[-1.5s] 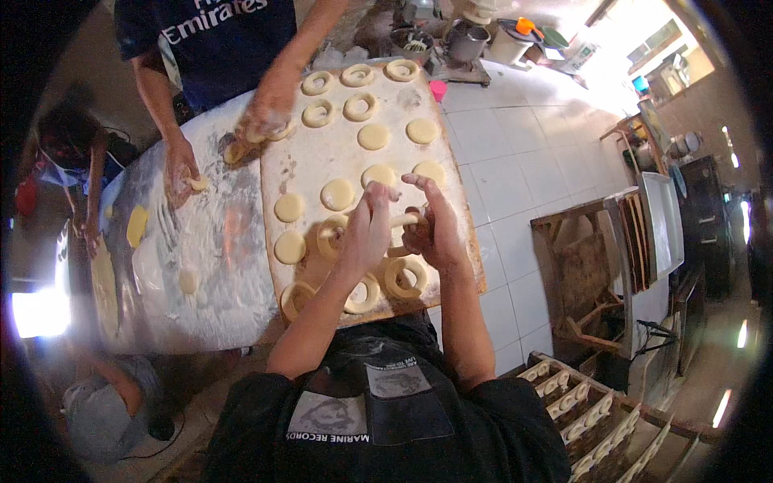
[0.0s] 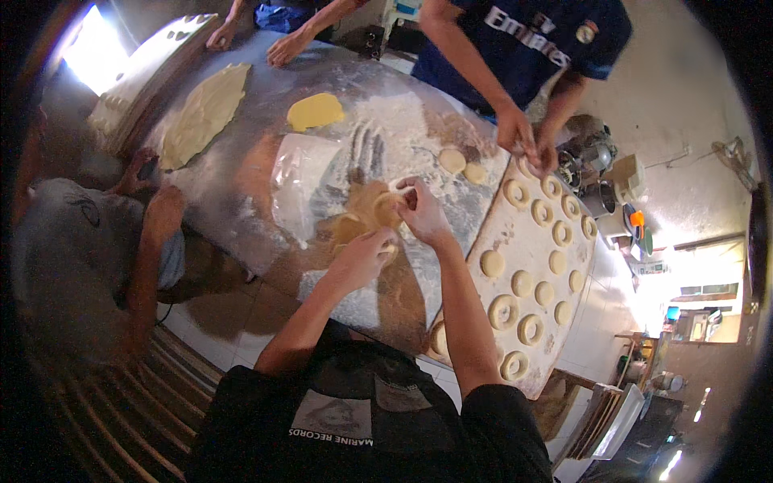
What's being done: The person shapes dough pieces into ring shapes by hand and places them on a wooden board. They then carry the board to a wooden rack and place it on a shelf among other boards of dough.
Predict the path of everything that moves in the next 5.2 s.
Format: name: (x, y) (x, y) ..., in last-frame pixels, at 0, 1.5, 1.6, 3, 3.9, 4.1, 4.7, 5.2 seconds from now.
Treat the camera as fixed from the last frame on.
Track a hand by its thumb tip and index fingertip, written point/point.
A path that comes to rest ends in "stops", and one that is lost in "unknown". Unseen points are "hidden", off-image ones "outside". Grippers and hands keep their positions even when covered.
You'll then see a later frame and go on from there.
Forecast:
pale dough piece: (389, 208) (379, 236) (384, 240) (547, 391) (536, 376) stops
left hand: (390, 256)/(392, 240) (378, 198)/(390, 200) (384, 198)/(397, 204) (565, 375)/(556, 369) (503, 319)/(507, 303) (399, 273)/(397, 260) (372, 242)/(367, 233) (371, 232)/(375, 216)
right hand: (401, 210)/(408, 191) (403, 217)/(412, 204) (401, 220)/(408, 208) (571, 381)/(564, 366) (540, 349)/(550, 342) (452, 288)/(456, 279) (385, 250)/(401, 228) (390, 221)/(411, 195)

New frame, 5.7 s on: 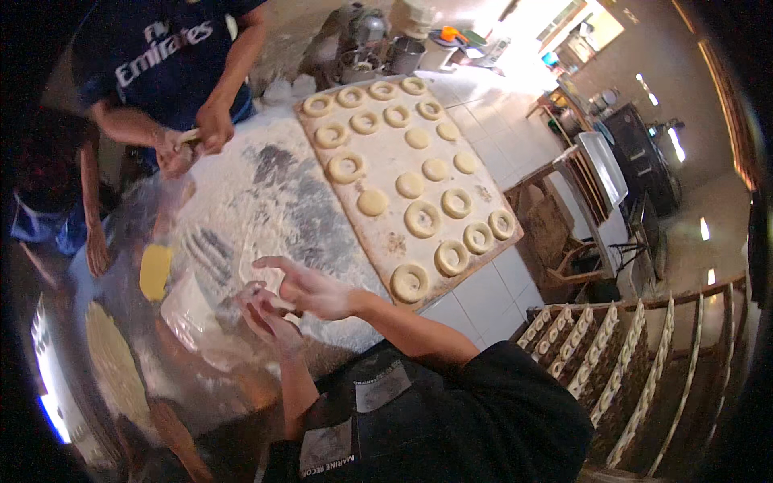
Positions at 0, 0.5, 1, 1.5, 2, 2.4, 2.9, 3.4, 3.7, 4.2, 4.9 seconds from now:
pale dough piece: (280, 304) (428, 231) (505, 194) (499, 193) (476, 191) (485, 195) stops
pale dough piece: (261, 312) (261, 312) (261, 312) (261, 312) (261, 312) (261, 312) (257, 308) (259, 310) (261, 306) (279, 310) (384, 248)
left hand: (252, 299)/(258, 290) (400, 213)/(394, 215) (497, 178)/(491, 177) (498, 164)/(482, 159) (475, 192)/(459, 169) (372, 258)/(362, 252) (274, 335)/(260, 334) (266, 319)/(257, 315) (260, 313)/(246, 305) (273, 310)/(256, 298) (364, 235)/(365, 232)
right hand: (278, 292)/(267, 264) (468, 190)/(424, 179) (514, 173)/(498, 165) (503, 158)/(489, 158) (480, 193)/(487, 166) (407, 247)/(393, 234) (262, 310)/(262, 290) (269, 312)/(260, 280) (263, 307)/(244, 284) (284, 295)/(274, 258) (430, 224)/(394, 215)

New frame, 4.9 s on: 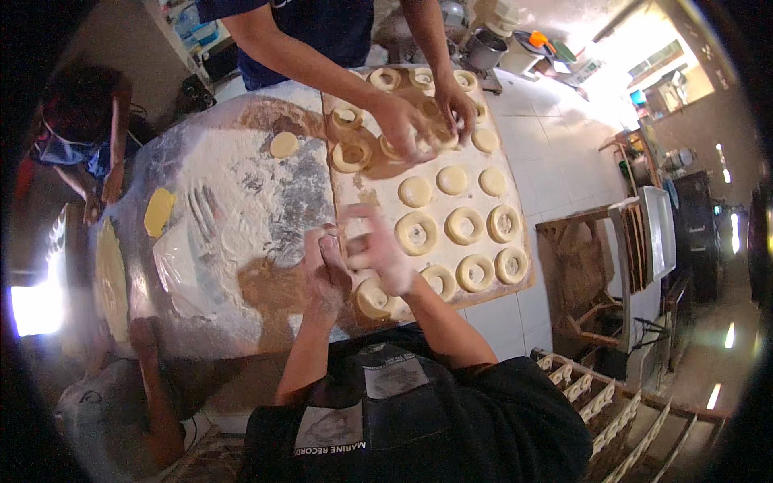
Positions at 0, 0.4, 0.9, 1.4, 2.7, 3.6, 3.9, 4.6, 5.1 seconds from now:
pale dough piece: (344, 256) (383, 237) (370, 248) stops
pale dough piece: (452, 181) (452, 181) (452, 181) (453, 178) (220, 238) (229, 254) (278, 254) (433, 201) (406, 188)
pale dough piece: (415, 191) (415, 191) (415, 191) (417, 189) hidden (231, 265) stops
left hand: (326, 237)/(331, 233) (375, 225)/(372, 221) (332, 219)/(302, 222) (415, 189)/(401, 178) (226, 249)/(229, 239) (216, 251)/(234, 243) (254, 226)/(269, 223) (415, 181)/(409, 179) (386, 152)/(354, 145)
right hand: (386, 249)/(355, 226) (385, 224)/(377, 204) (379, 206)/(392, 174) (455, 179)/(465, 170) (230, 244)/(230, 216) (218, 251)/(222, 219) (262, 242)/(260, 216) (449, 171)/(428, 159) (421, 164)/(438, 145)

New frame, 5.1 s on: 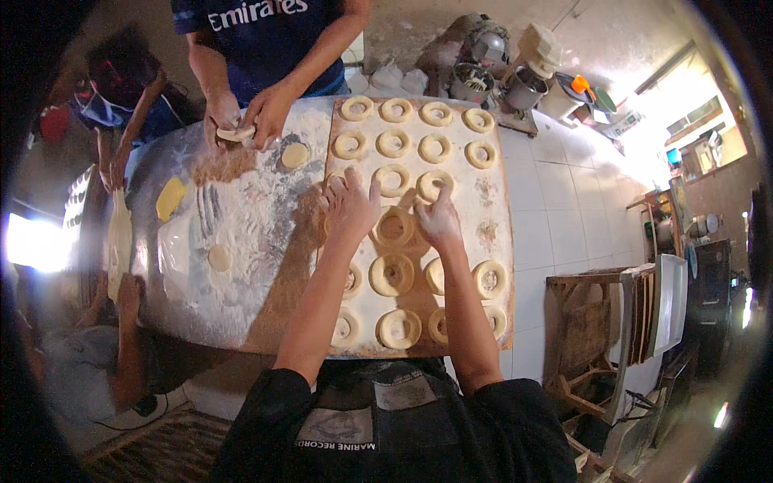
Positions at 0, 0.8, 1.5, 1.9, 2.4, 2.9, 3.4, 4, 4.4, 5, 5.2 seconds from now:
pale dough piece: (220, 258) (231, 243) (196, 258) (184, 268) (196, 263) (373, 249) (504, 231) (489, 232) (492, 231) stops
left hand: (377, 184)/(349, 171) (222, 279)/(213, 272) (200, 269)/(203, 261) (192, 263)/(177, 247) (191, 251)/(206, 248) (350, 213)/(359, 214) (504, 205)/(494, 203) (482, 238)/(479, 196) (485, 240)/(479, 199) (307, 324)/(292, 311) (321, 325)/(303, 313)
right hand: (415, 200)/(437, 183) (237, 251)/(239, 237) (206, 267)/(210, 237) (190, 271)/(188, 239) (190, 262)/(195, 234) (396, 218)/(391, 199) (520, 206)/(505, 203) (490, 231)/(509, 210) (496, 233)/(519, 211) (514, 308)/(510, 307) (514, 308)/(513, 306)

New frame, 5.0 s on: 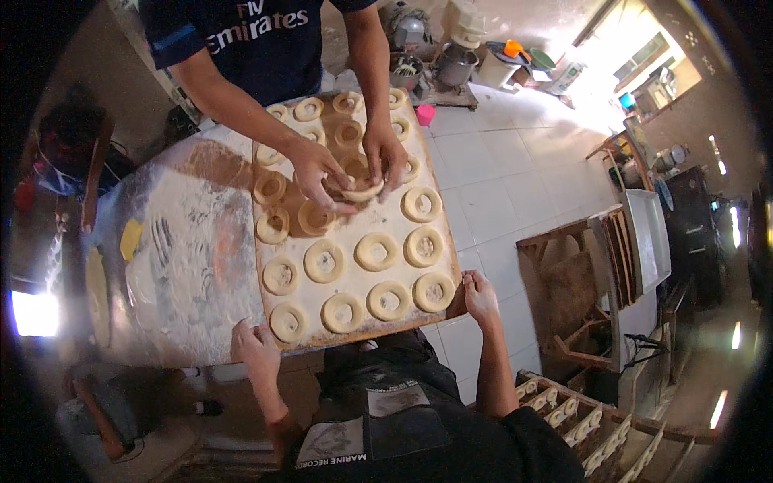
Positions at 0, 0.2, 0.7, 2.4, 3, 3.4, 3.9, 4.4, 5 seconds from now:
wooden board of dough rings: (347, 205) (347, 205) (347, 205) (261, 286) (265, 261) (265, 267) (264, 268) (257, 284) (169, 435)
pale dough piece: (376, 251) (376, 251) (376, 251) (320, 243) (328, 255) (325, 260) (323, 256) (315, 259) (161, 399)
pale dough piece: (434, 292) (434, 292) (434, 292) (376, 198) (391, 229) (391, 228) (392, 226) (382, 222) (163, 327)
pale dough piece: (424, 246) (424, 246) (424, 246) (325, 198) (346, 207) (342, 212) (344, 207) (329, 212) (130, 369)
pale dough piece: (280, 275) (280, 275) (280, 275) (329, 350) (306, 355) (306, 362) (306, 355) (304, 365) outside
pale dough piece: (316, 217) (316, 217) (316, 217) (268, 303) (268, 293) (265, 300) (266, 294) (259, 303) (176, 449)
pale dough piece: (420, 204) (420, 204) (420, 204) (279, 194) (304, 189) (299, 195) (300, 194) (284, 201) (111, 381)
left hand: (263, 328)/(248, 319) (274, 326)/(258, 319) (283, 323)/(271, 318) (376, 366)/(355, 369) (333, 384)/(333, 370) (326, 393)/(330, 374) (344, 387)/(341, 371) (380, 371)/(345, 369) (370, 444)/(337, 442)
right hand: (467, 276)/(465, 276) (467, 275)/(467, 274) (474, 269)/(471, 273) (354, 151)/(357, 169) (390, 167)/(395, 193) (378, 170)/(397, 195) (375, 172)/(371, 187) (368, 160)/(369, 179) (116, 239)/(148, 276)

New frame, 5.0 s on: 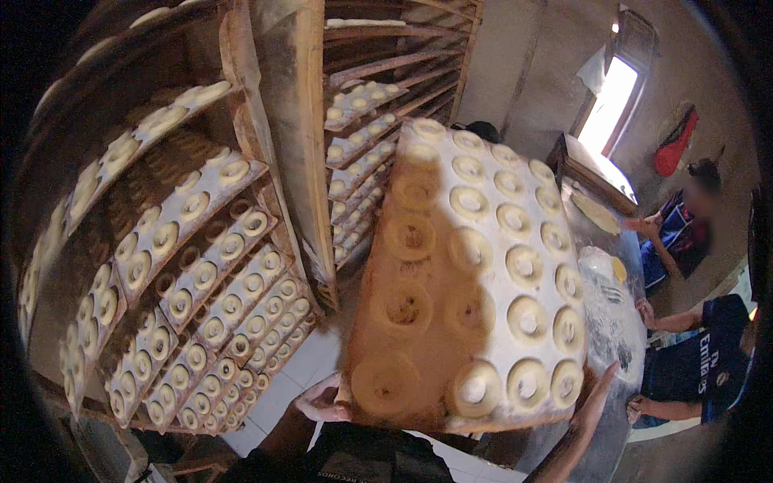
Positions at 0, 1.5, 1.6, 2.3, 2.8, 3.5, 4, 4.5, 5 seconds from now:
wooden board of dough rings: (483, 260) (326, 90) (322, 92) (310, 94) (301, 90) (301, 90) hidden hidden hidden
wooden board of dough balls: (360, 139) (360, 139) (360, 139) (360, 139) (360, 139) (375, 150) (502, 272) (482, 234) (492, 260)
pale dough piece: (527, 319) (367, 56) (362, 57) hidden hidden hidden hidden hidden hidden
pale dough piece: (565, 384) (408, 70) (403, 71) (382, 61) (372, 61) (372, 61) hidden hidden hidden
pale dough piece: (568, 331) (389, 50) (383, 51) hidden hidden hidden hidden hidden hidden
pale dough piece: (405, 308) (283, 94) (278, 98) (265, 91) (258, 89) hidden hidden hidden hidden
pale dough piece: (469, 250) (324, 50) (319, 52) hidden hidden hidden hidden hidden hidden
pale dough piece: (568, 285) (376, 41) (370, 42) hidden hidden hidden hidden hidden hidden
left hand: (349, 414)/(366, 386) (334, 111)/(326, 110) (331, 111)/(323, 111) (315, 97)/(319, 99) (341, 208)/(342, 209) (360, 209)/(362, 205) (409, 199)/(417, 202) (421, 194)/(434, 208) (408, 240)/(406, 247)
right hand: (618, 365)/(579, 356) (420, 49)/(405, 61) (416, 49)/(402, 60) (402, 45)/(406, 45) (373, 175)/(366, 173) (388, 187)/(381, 183) (529, 398)/(534, 383) (485, 419)/(486, 414) (511, 420)/(513, 417)

